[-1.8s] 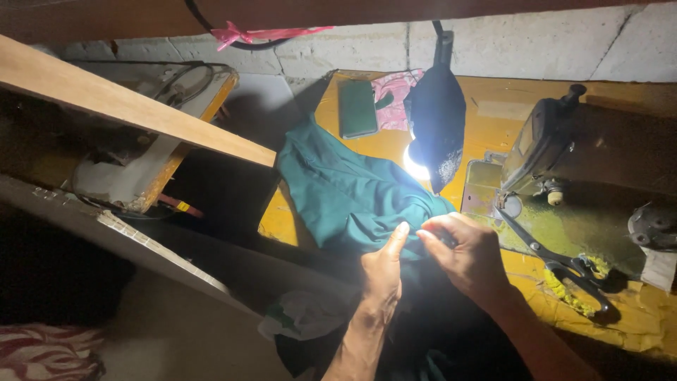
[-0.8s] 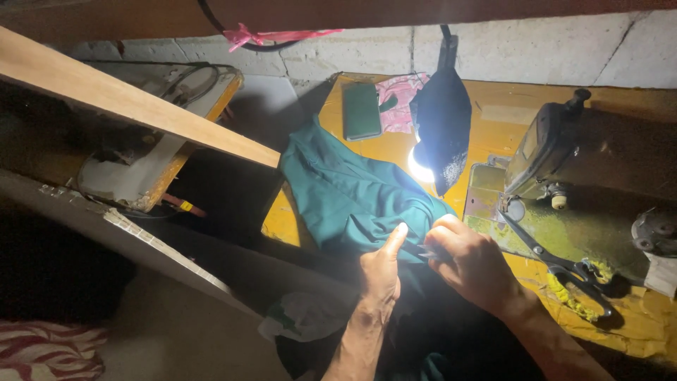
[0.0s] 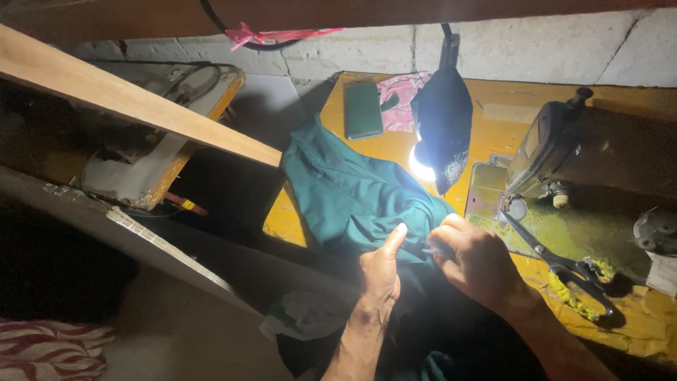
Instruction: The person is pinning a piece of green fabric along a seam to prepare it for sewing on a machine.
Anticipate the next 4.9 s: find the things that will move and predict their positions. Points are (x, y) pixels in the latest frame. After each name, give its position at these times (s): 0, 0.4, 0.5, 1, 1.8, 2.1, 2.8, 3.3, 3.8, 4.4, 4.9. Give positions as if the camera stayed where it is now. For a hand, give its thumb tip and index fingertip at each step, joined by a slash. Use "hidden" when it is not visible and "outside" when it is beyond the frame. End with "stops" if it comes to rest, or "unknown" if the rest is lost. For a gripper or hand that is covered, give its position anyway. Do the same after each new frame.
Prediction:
green fabric garment: (378, 212) (377, 213) (381, 215) (377, 225) (381, 223) (384, 227) (384, 226) (380, 217) (377, 217) stops
small metal thread snips: (436, 250) (445, 255) (448, 257) (442, 224) hidden hidden (438, 335) hidden hidden (456, 229) (430, 233)
left hand: (412, 224)/(396, 230) (403, 223)/(389, 228) (370, 220)/(363, 218) (362, 282)/(356, 278) (382, 237)/(408, 228) (377, 212)/(377, 213) (362, 205)/(372, 201) (412, 215)/(388, 210) (406, 215)/(382, 210) (398, 213)/(377, 210) (404, 214)/(378, 210)
right hand: (434, 250)/(431, 245) (421, 244)/(417, 243) (438, 255)/(436, 257) (413, 231)/(432, 220) (425, 257)/(423, 252) (438, 263)/(443, 265) (432, 322)/(443, 320) (409, 224)/(412, 221) (426, 222)/(421, 217) (429, 231)/(426, 230) (418, 231)/(415, 228)

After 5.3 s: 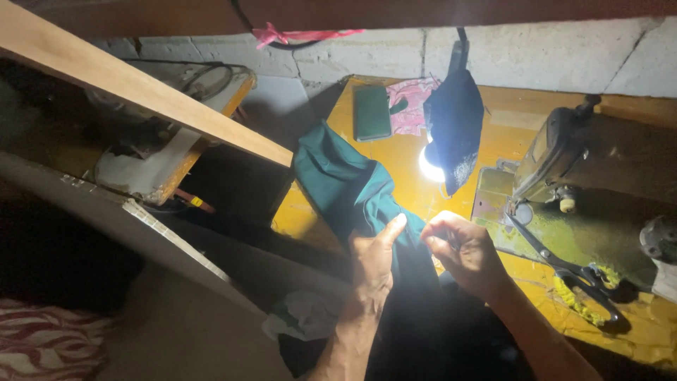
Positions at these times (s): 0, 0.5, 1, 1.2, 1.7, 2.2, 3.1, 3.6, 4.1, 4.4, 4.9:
green fabric garment: (381, 212) (381, 217) (375, 217) (377, 216) (394, 219) (397, 220) (397, 215) stops
left hand: (409, 215)/(384, 211) (424, 231)/(400, 219) (393, 221)/(387, 220) (387, 230)/(391, 222) (387, 224)/(389, 218) (393, 236)/(398, 251) (420, 234)/(419, 242) (422, 237)/(415, 232) (421, 236)/(414, 232) stops
right hand: (432, 236)/(423, 240) (439, 257)/(426, 259) (415, 270)/(420, 248) (391, 271)/(415, 232) (423, 242)/(419, 252) (437, 232)/(431, 243) (440, 261)/(441, 249) (431, 237)/(431, 233) (438, 240)/(435, 233) (437, 238)/(434, 237) (434, 246)/(436, 250)

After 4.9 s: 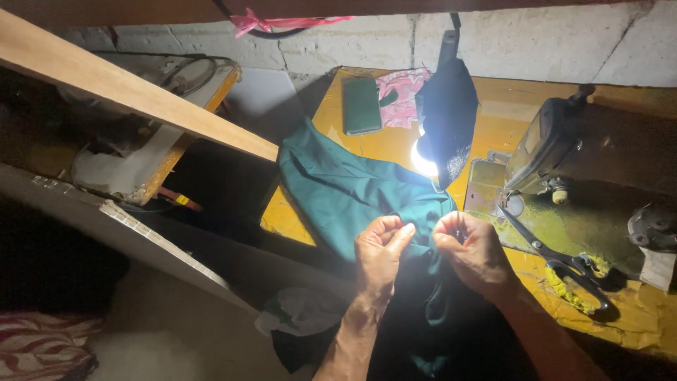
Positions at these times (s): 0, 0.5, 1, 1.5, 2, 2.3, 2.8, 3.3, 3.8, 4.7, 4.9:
green fabric garment: (385, 205) (385, 205) (384, 206) (394, 224) (365, 217) (376, 234) (346, 254) (376, 217) (380, 211) stops
small metal thread snips: (460, 231) hidden hidden hidden hidden (441, 283) hidden hidden hidden hidden hidden
left hand: (411, 225)/(405, 221) (411, 223)/(403, 220) (413, 226)/(407, 225) (382, 219)/(374, 216) (406, 236)/(399, 239) (355, 221)/(364, 220) (318, 224)/(325, 227) (412, 217)/(387, 224) (411, 209)/(386, 220) (408, 217)/(388, 207) (409, 216)/(394, 208)
right hand: (427, 240)/(429, 243) (428, 237)/(425, 233) (427, 242)/(421, 244) (441, 217)/(447, 216) (388, 233)/(382, 221) (433, 287)/(429, 276) (441, 366)/(432, 323) (411, 214)/(413, 225) (424, 244)/(432, 239) (433, 223)/(426, 219) (425, 224)/(426, 222)

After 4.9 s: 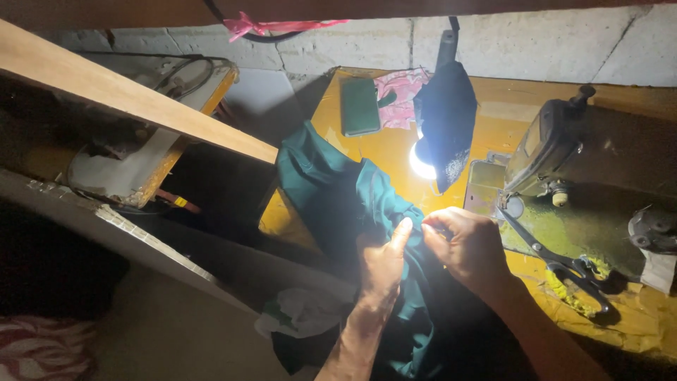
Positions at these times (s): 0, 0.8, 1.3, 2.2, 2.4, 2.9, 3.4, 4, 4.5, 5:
green fabric garment: (383, 212) (382, 212) (383, 217) (387, 243) (387, 251) (390, 250) (352, 228) (380, 240) stops
small metal thread snips: hidden (436, 230) (454, 234) (437, 226) hidden hidden hidden hidden (437, 244) hidden
left hand: (409, 218)/(394, 211) (404, 216)/(381, 209) (408, 218)/(389, 210) (406, 215)/(378, 215) (411, 229)/(385, 213) (411, 226)/(387, 214) (423, 277)/(399, 260) (384, 264)/(395, 256) (402, 276)/(406, 274) (405, 272)/(409, 273)
right hand: (425, 226)/(426, 225) (417, 228)/(415, 221) (431, 233)/(427, 237) (414, 245)/(416, 245) (412, 241)/(420, 226) (420, 233)/(420, 232) (392, 267)/(372, 229) (425, 295)/(415, 284) (415, 269)/(407, 268) (423, 265)/(418, 268)

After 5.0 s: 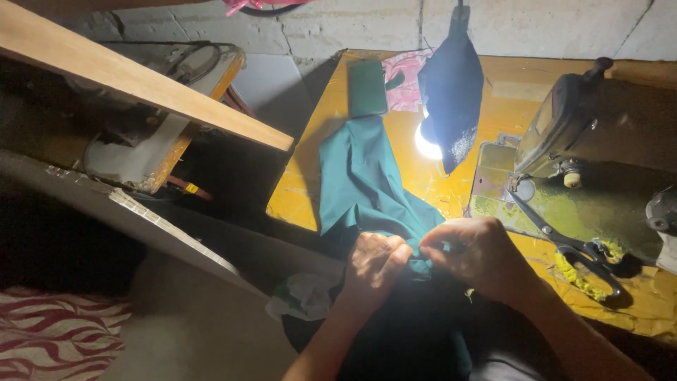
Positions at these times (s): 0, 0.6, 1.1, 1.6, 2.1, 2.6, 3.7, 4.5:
green fabric garment: (386, 224) (385, 223) (384, 226) (383, 238) (376, 216) (388, 225) (411, 226) (411, 231)
small metal thread snips: hidden hidden (446, 223) (453, 250) (462, 281) (472, 315) hidden hidden
left hand: (408, 251)/(412, 253) (404, 253)/(409, 253) (411, 257)/(412, 259) (375, 264)/(369, 253) (393, 229)/(384, 228) (368, 205)/(372, 205) (420, 201)/(395, 197) (407, 196)/(392, 189)
right hand: (427, 246)/(422, 249) (421, 249)/(424, 245) (426, 222)/(429, 226) (451, 212)/(453, 220) (414, 202)/(403, 196) (452, 294)/(457, 291) (437, 212)/(436, 215) (440, 210)/(435, 214)

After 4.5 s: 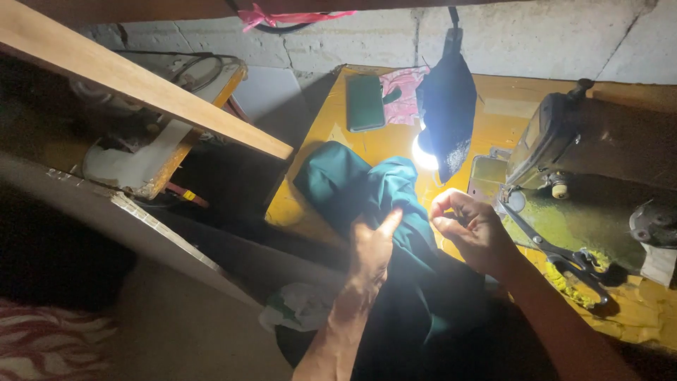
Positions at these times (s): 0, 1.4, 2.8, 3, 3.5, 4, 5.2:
green fabric garment: (407, 238) (396, 247) (402, 245) (393, 229) (396, 234) (401, 236) (404, 238)
left hand: (403, 204)/(389, 197) (414, 229)/(391, 211) (387, 232)/(392, 223) (414, 250)/(403, 243) (397, 272)/(406, 254) (403, 258)/(409, 254) (417, 262)/(418, 259)
right hand: (436, 218)/(431, 221) (416, 223)/(418, 230) (445, 279)/(431, 264) (423, 249)/(414, 237) (414, 244)/(424, 257) (427, 246)/(430, 257) (434, 253)/(428, 256)

